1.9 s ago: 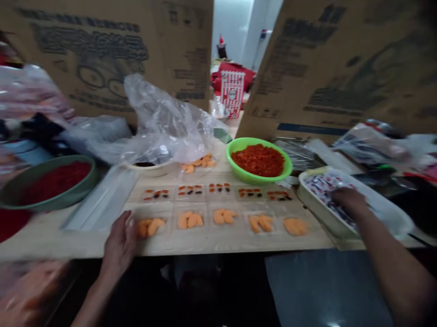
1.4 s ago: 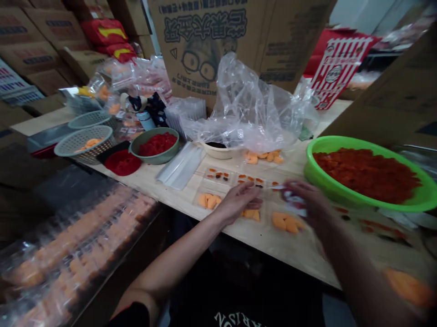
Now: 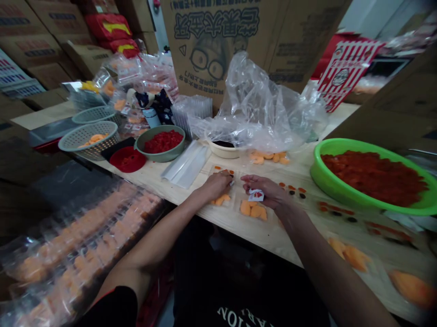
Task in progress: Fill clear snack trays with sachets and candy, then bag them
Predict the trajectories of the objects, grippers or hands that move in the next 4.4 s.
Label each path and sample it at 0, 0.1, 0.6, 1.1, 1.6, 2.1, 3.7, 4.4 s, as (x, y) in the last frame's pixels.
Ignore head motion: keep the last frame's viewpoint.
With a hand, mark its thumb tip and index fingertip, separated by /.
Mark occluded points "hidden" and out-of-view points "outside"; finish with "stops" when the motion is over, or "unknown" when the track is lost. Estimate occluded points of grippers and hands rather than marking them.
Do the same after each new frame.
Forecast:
white sachet with red logo: hidden hidden (233, 177) (227, 185) stops
white sachet with red logo: hidden hidden hidden hidden (253, 182) (250, 193) (248, 189) (248, 189)
white sachet with red logo: hidden hidden hidden hidden (258, 195) (269, 197) (265, 195) (265, 195)
left hand: (228, 185)/(233, 187) (229, 181)/(233, 181) (240, 178)/(236, 177) (226, 180)/(226, 180) (259, 180)/(257, 181) (246, 189)/(244, 185) (347, 215)/(340, 216) (283, 198)/(283, 193)
right hand: (247, 186)/(243, 179) (244, 189)/(238, 180) (238, 179)/(242, 186) (259, 178)/(256, 178) (257, 190)/(251, 172) (277, 193)/(260, 178) unknown

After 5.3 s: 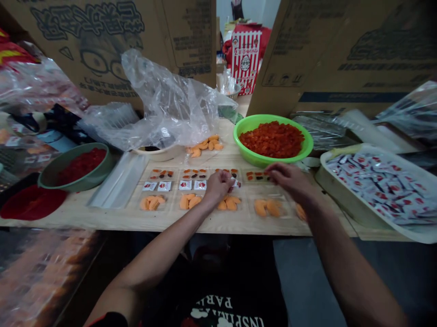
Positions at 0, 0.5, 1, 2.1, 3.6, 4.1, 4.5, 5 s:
white sachet with red logo: hidden hidden (345, 172) (256, 186) stops
left hand: (233, 178)/(231, 176) (233, 186)/(236, 182) (237, 182)/(241, 179) (244, 202)/(242, 188) (281, 201)/(279, 194) (309, 214)/(304, 196) (303, 212)/(300, 194) (305, 212)/(300, 194)
right hand: (274, 171)/(271, 170) (347, 182)/(346, 181) (343, 172)/(338, 163) (365, 165)/(357, 161) (315, 177)/(306, 175) (358, 177)/(355, 172) (321, 190)/(315, 184) (305, 190)/(298, 183)

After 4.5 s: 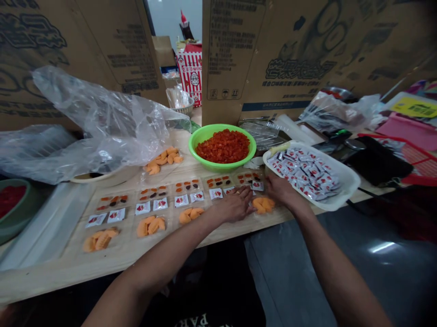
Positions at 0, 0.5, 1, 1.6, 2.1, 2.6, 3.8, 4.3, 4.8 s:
white tub of sachets: (310, 175) (310, 175) (310, 174) (307, 167) stops
left hand: (256, 209)/(253, 192) (257, 208)/(253, 192) (260, 200)/(260, 193) (268, 196)/(266, 192) (252, 223)/(255, 213) (115, 237)/(111, 219) unknown
right hand: (267, 185)/(263, 181) (257, 188)/(251, 182) (286, 196)/(275, 183) (278, 200)/(268, 186) unknown

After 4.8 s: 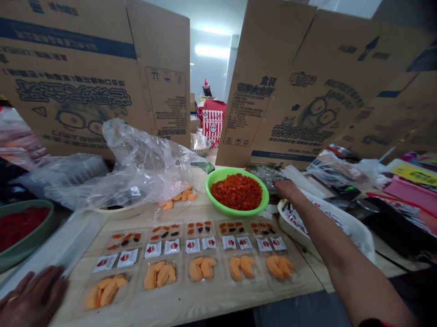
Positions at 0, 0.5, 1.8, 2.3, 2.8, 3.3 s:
clear plastic tray lid: hidden (244, 172) (94, 279) (96, 275) (108, 267) (109, 259)
clear plastic tray lid: hidden (245, 172) (126, 265) (135, 253) (156, 253) (160, 249)
right hand: (281, 192)/(275, 187) (266, 197)/(257, 185) unknown

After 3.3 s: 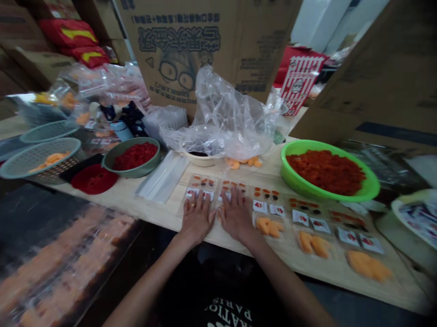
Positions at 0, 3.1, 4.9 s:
clear plastic tray lid: hidden (398, 146) (265, 212)
clear plastic tray lid: hidden (399, 146) (266, 213)
clear plastic tray lid: hidden (399, 146) (266, 213)
stack of clear plastic lids: hidden (399, 146) (266, 213)
left hand: (210, 210)/(206, 195) (243, 215)/(243, 198) (269, 218)/(265, 223)
right hand: (219, 208)/(222, 192) outside/(431, 152) (271, 233)/(254, 204)

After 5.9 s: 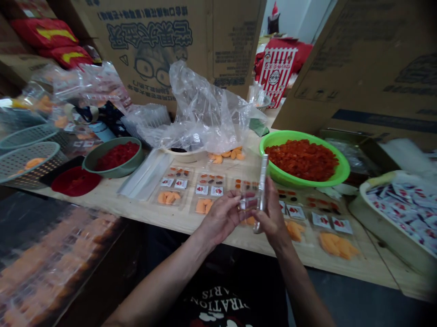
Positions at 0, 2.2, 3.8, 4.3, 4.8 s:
clear plastic tray lid: (242, 191) (261, 199) stops
clear plastic tray lid: (262, 193) (292, 209) (286, 189) (286, 209) (306, 206)
clear plastic tray lid: (262, 193) (299, 210) (309, 199) (402, 221) (325, 219)
stack of clear plastic lids: (262, 193) (299, 210) (309, 199) (402, 221) (327, 220)
left hand: (247, 198)/(243, 197) (311, 213)/(302, 215) (287, 207)/(270, 190) (283, 226)/(282, 206) (331, 227)/(323, 223)
right hand: (250, 208)/(263, 177) (297, 224)/(276, 203) (297, 214)/(317, 185) (388, 238)/(389, 210) (317, 242)/(317, 207)

